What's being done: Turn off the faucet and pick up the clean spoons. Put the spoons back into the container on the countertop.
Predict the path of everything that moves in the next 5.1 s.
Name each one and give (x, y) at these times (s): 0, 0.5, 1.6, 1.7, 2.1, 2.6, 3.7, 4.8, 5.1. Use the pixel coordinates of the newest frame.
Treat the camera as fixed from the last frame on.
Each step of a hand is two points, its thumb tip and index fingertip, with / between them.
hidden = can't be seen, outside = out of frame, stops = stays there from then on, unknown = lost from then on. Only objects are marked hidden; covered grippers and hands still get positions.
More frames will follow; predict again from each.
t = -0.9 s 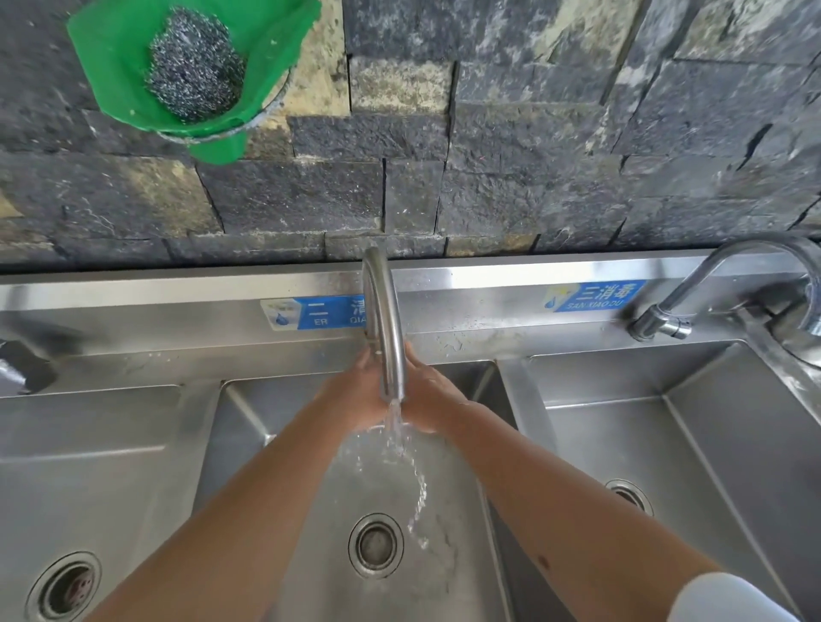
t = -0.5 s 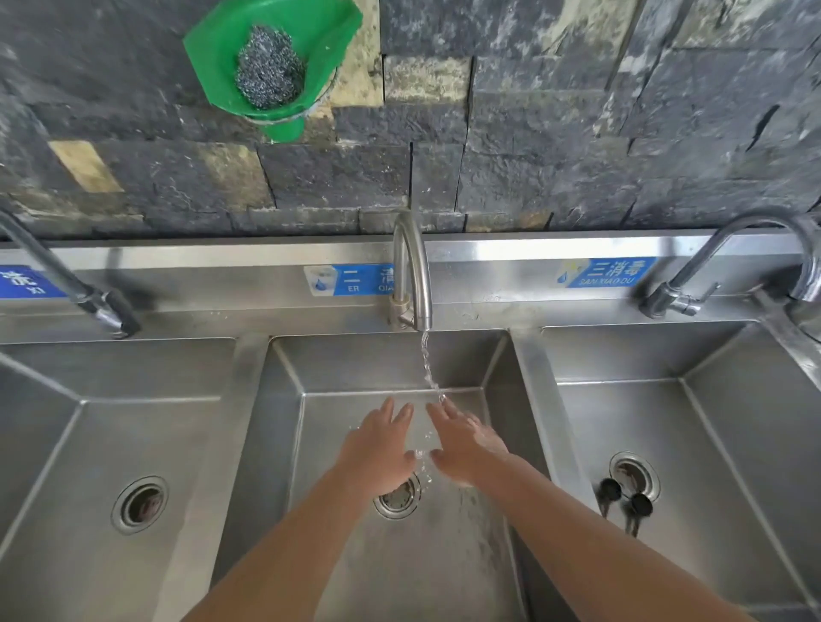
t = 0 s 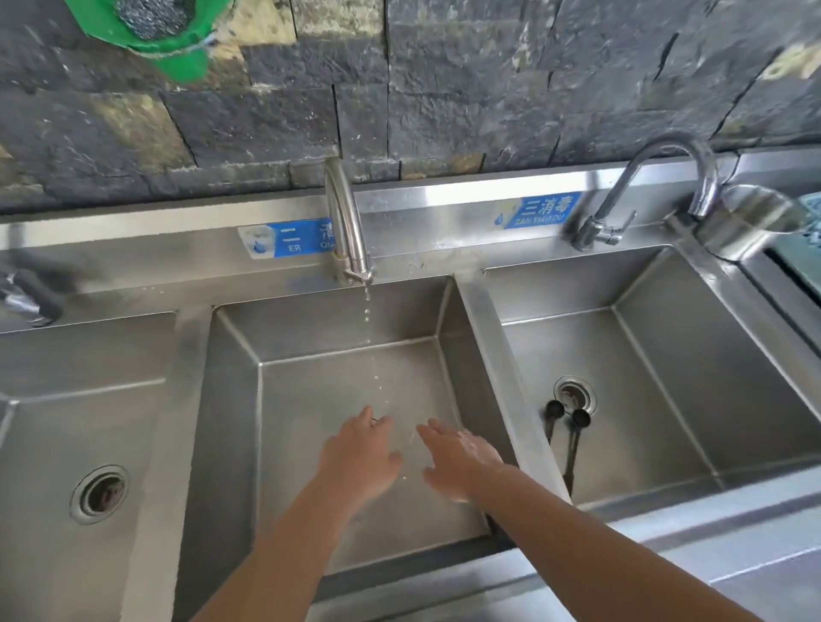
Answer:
dark brown long-handled spoon: (549, 433) (549, 433) (555, 438) (563, 437) (607, 392) (628, 401) (631, 414) outside hidden
dark brown long-handled spoon: (573, 451) (573, 451) (578, 445) (579, 441) (651, 400) (655, 402) (673, 423) outside hidden
left hand: (392, 451)/(390, 421) (557, 445)/(550, 423) (556, 433)/(554, 432) (561, 428)/(560, 428) (602, 381)/(613, 379) (627, 386)/(623, 386) (628, 401)/(629, 391) outside unknown
right hand: (426, 465)/(418, 427) (572, 453)/(566, 432) (575, 439)/(578, 441) (573, 435)/(583, 438) (642, 383)/(634, 385) (647, 394)/(642, 391) (660, 410)/(659, 406) outside unknown

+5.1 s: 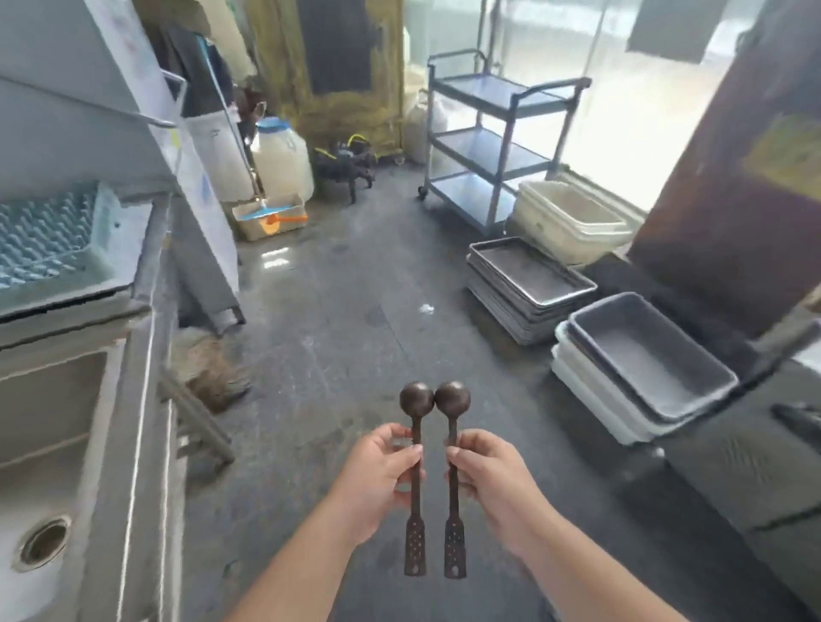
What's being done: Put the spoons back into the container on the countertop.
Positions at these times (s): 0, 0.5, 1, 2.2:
dark brown long-handled spoon: (416, 477) outside outside outside
dark brown long-handled spoon: (453, 477) outside outside outside
left hand: (422, 454)/(422, 444) outside outside outside
right hand: (446, 455)/(439, 454) outside outside outside

